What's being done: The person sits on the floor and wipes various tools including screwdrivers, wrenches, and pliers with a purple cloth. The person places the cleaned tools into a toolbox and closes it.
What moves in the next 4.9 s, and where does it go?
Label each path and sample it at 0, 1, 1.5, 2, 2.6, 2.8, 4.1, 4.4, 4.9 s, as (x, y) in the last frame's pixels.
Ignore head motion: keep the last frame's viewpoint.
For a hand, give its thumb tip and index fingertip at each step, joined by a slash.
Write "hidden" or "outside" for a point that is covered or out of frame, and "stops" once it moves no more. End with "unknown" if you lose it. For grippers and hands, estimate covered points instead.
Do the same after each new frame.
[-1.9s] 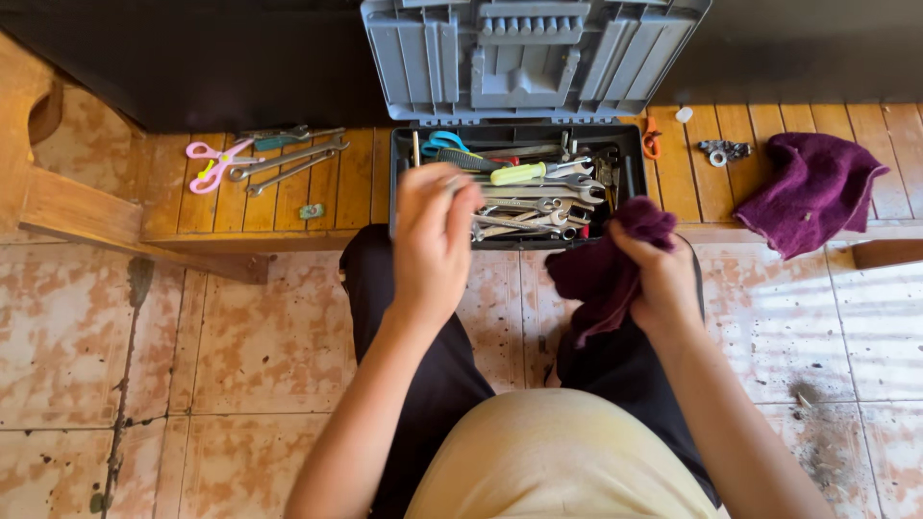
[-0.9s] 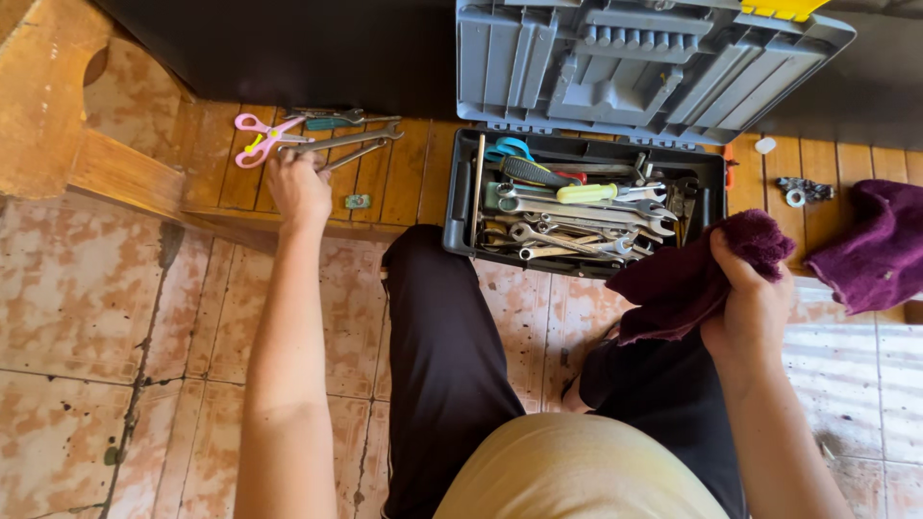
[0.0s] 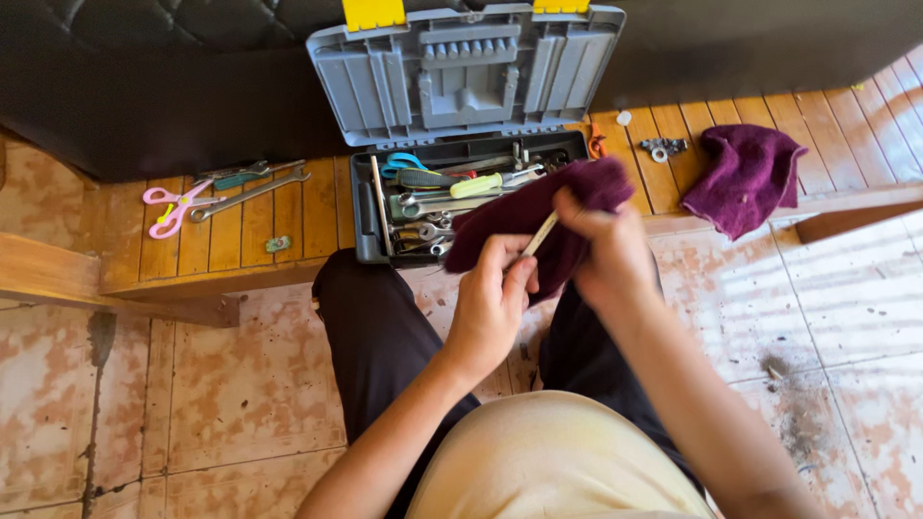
purple wiping cloth: (541, 219) (584, 203) (557, 243) (537, 264) (579, 263) (591, 251) (525, 236) (515, 219) (579, 195)
small silver wrench: (538, 236) (584, 214) (562, 267) (511, 219) (527, 183) hidden hidden hidden hidden
long silver combination wrench: (249, 193) (249, 193) (249, 193) (249, 193) (249, 193) (249, 193) (456, 183) (522, 252) (543, 248)
left hand: (534, 261)/(534, 251) (553, 260)/(548, 247) (525, 189)/(512, 162) (502, 187)/(513, 190) (516, 216)/(542, 190) (508, 212)/(530, 189) (435, 243)/(432, 228) (508, 280)/(500, 267) (515, 296)/(510, 283)
right hand: (564, 195)/(568, 184) (601, 170)/(599, 165) (540, 241)/(545, 212) (514, 281)/(522, 263) (567, 251)/(577, 239) (586, 237)/(597, 222) (542, 235)/(530, 235) (542, 182)/(543, 169) (571, 177)/(576, 161)

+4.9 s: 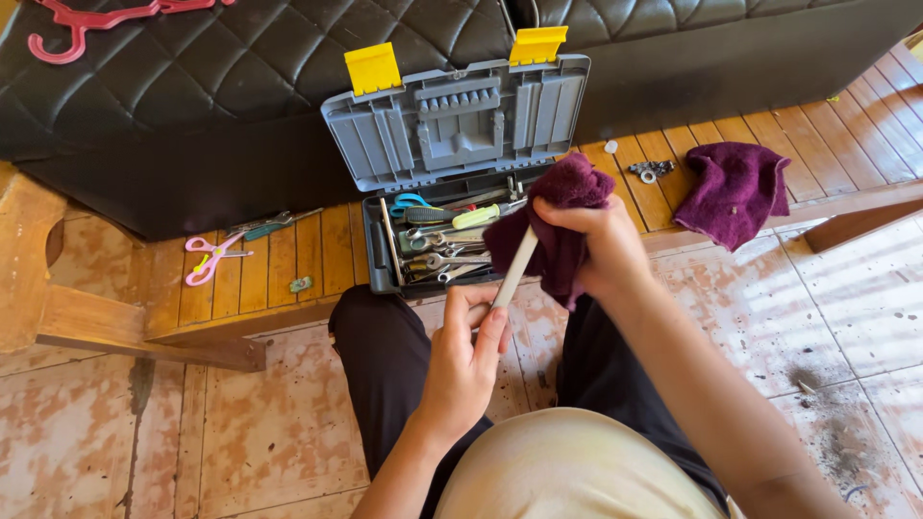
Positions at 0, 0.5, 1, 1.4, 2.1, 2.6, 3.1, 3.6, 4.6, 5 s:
purple wiping cloth: (555, 219) (566, 212) (538, 225) (535, 269) (549, 310) (587, 206) (559, 243) (575, 233) (501, 296) (571, 270)
long silver combination wrench: (518, 264) (529, 252) (521, 243) (532, 230) (483, 246) (550, 262) (537, 276) (538, 265) (536, 237) (480, 256)
left hand: (505, 313)/(500, 302) (500, 310)/(497, 304) (507, 286)/(498, 280) (516, 278)/(506, 276) (449, 181)/(454, 203) (507, 313)/(528, 316) (516, 323)/(527, 316) (500, 330)/(513, 323) (503, 297)/(501, 290) (450, 297)/(451, 299)
right hand: (546, 204)/(550, 190) (556, 197)/(568, 174) (538, 203)/(537, 195) (522, 253)/(522, 248) (543, 308)/(536, 287) (644, 170)/(613, 167) (577, 208)/(572, 199) (585, 209)/(581, 197) (519, 258)/(516, 245) (594, 226)/(585, 221)

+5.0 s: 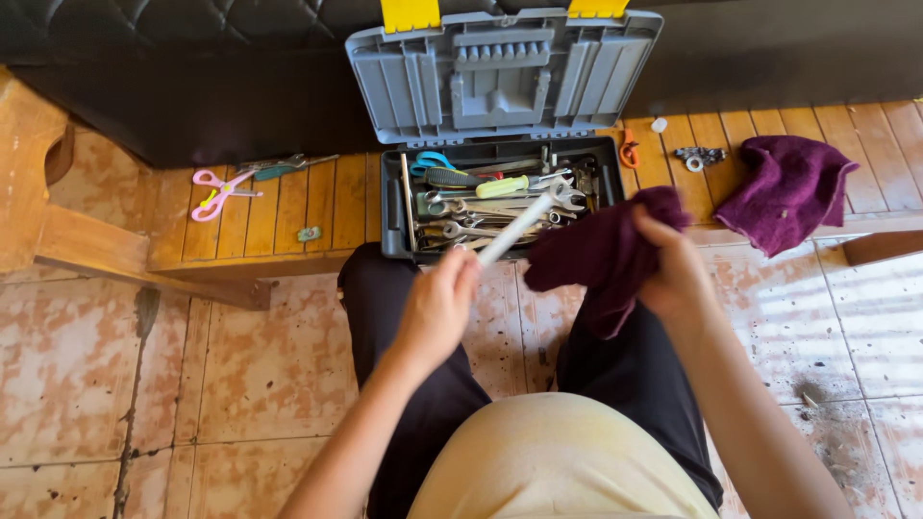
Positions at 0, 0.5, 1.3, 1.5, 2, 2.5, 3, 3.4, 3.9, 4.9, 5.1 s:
purple wiping cloth: (606, 257) (608, 259) (574, 272) (581, 281) (580, 243) (585, 226) (588, 234) (565, 277) (553, 314) (576, 306) (575, 304)
long silver combination wrench: (512, 232) (493, 195) (493, 195) (493, 195) hidden hidden hidden hidden hidden hidden hidden
wrench with yellow-striped band: (274, 163) (274, 163) (274, 163) (274, 175) (421, 165) (565, 250) (561, 254) (557, 268) (514, 251) (526, 243) (487, 231)
left hand: (474, 272)/(475, 273) (426, 181)/(423, 179) (286, 185)/(282, 169) (275, 180)/(280, 166) (436, 172)/(455, 177) (542, 276)/(551, 291) (544, 284)/(551, 297) (519, 243)/(512, 246) (490, 223)/(508, 215) (523, 251)/(534, 234) (478, 236)/(497, 226)
right hand: (639, 213)/(629, 206) (647, 214)/(634, 210) (603, 231)/(593, 226) (609, 241)/(601, 236) (642, 211)/(591, 182) (605, 174)/(602, 164) (580, 217)/(577, 215) (548, 280)/(546, 259) (543, 323)/(545, 285) (563, 311)/(571, 293) (561, 301)/(567, 293)

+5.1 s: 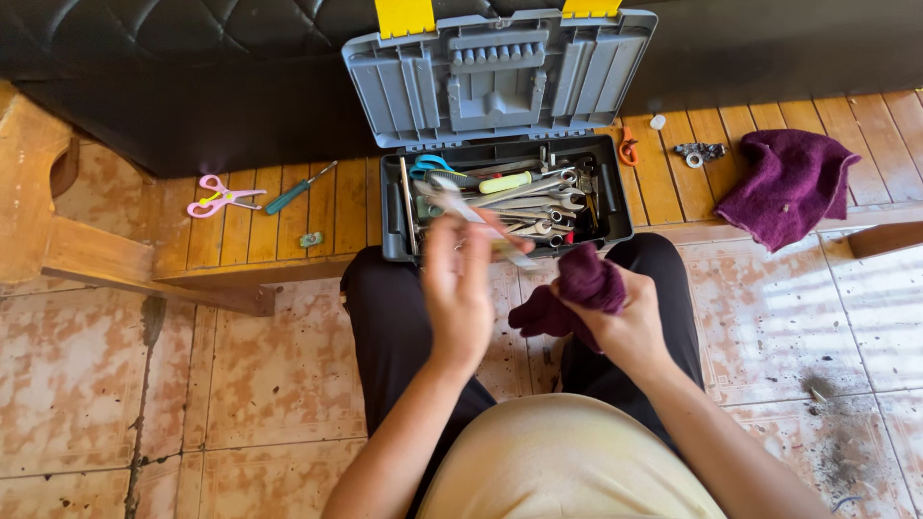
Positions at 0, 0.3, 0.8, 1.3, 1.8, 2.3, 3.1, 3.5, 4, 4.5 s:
purple wiping cloth: (574, 296) (604, 271) (597, 266) (595, 254) (604, 253) (590, 258) (615, 264) (593, 265) (604, 273) (605, 277)
wrench with yellow-striped band: (483, 223) (495, 185) (487, 195) hidden hidden hidden hidden hidden hidden hidden
teal-handled screwdriver: (297, 189) (297, 189) (297, 189) (332, 185) (565, 281) (555, 295) (493, 168) (484, 162) stops
pink scissors: (222, 198) (222, 198) (222, 198) (222, 198) (222, 198) (222, 198) (222, 198) (222, 198) (224, 202) (251, 203)
left hand: (474, 229)/(493, 219) (496, 200)/(492, 187) (370, 172)/(378, 155) (340, 205)/(333, 204) (552, 271)/(568, 292) (530, 288)/(556, 325) (488, 170)/(491, 161) (454, 171)/(455, 149) (237, 213)/(236, 188) (261, 212)/(254, 205)
right hand: (560, 293)/(565, 285) (612, 245)/(619, 231) (611, 239)/(621, 228) (664, 211)/(620, 199) (602, 234)/(588, 227) (600, 231)/(593, 224) (651, 214)/(630, 217) (624, 219)/(606, 221) (627, 235)/(618, 233) (627, 235)/(619, 232)

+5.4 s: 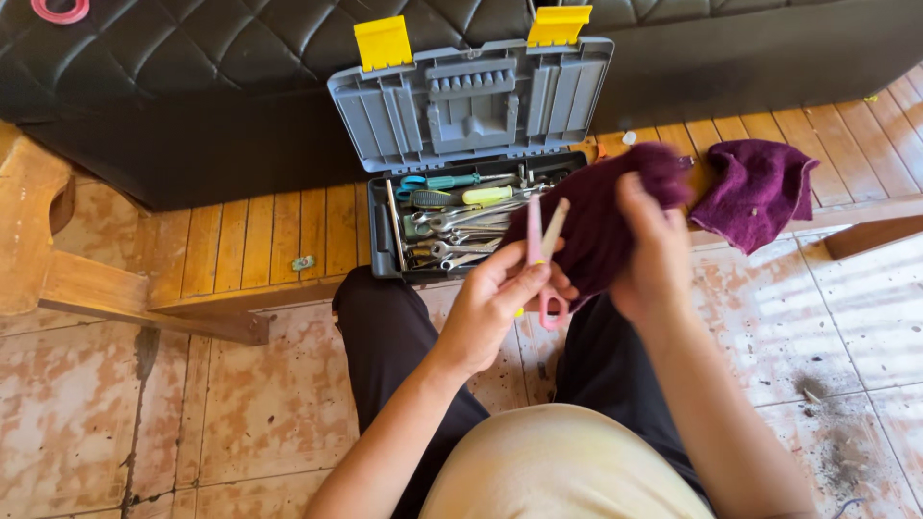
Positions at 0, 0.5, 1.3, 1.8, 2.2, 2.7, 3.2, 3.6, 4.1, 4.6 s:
purple wiping cloth: (598, 216) (541, 257) (593, 253) (570, 301) (615, 294) (644, 300) (672, 312) (591, 294) (577, 279) (575, 277)
pink scissors: (542, 265) (536, 308) (493, 274) (502, 208) (488, 251) (488, 251) hidden hidden hidden hidden
gray toolbox with yellow latches: (479, 195) (479, 195) (479, 195) (479, 195) (479, 195) (480, 197) (479, 223) stops
left hand: (542, 264)/(560, 250) (536, 288)/(542, 288) (485, 262)/(509, 271) (513, 229)/(515, 198) (480, 224)/(474, 196) (379, 124)/(363, 86) (388, 283)/(380, 270) (436, 296)/(433, 256) (433, 307)/(430, 254) (436, 306)/(429, 249)
right hand: (621, 192)/(612, 183) (547, 258)/(543, 230) (584, 250)/(601, 223) (577, 291)/(585, 265) (619, 273)/(634, 255) (675, 256)/(673, 241) (663, 285)/(669, 244) (572, 278)/(577, 221) (556, 288)/(567, 228) (557, 279)/(570, 234)

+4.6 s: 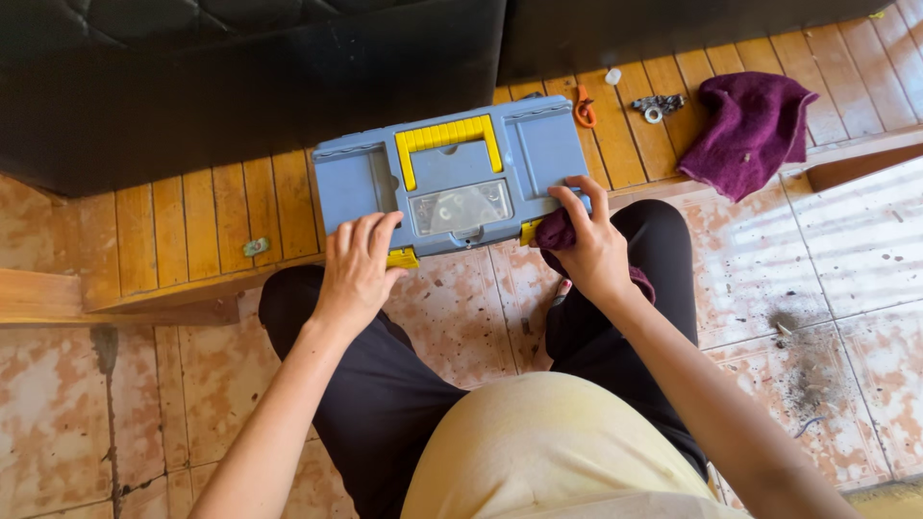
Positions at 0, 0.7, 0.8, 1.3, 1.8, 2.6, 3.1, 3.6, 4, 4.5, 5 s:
purple wiping cloth: (560, 238) (555, 234) (555, 232) (554, 225) (557, 224) outside outside outside outside outside outside
gray toolbox with yellow latches: (451, 180) (451, 178) (455, 178) (447, 176) (432, 181) stops
red plastic hanger: hidden hidden hidden outside outside (116, 210) (94, 188) stops
left hand: (407, 275)/(393, 214) (417, 260)/(391, 207) (417, 262)/(393, 208) (399, 265)/(373, 220) outside (205, 210)/(194, 182) outside outside outside outside outside
right hand: (540, 240)/(553, 190) (540, 237)/(552, 188) (538, 239)/(553, 190) (533, 242)/(548, 187) (540, 239)/(539, 193) outside outside outside outside outside outside

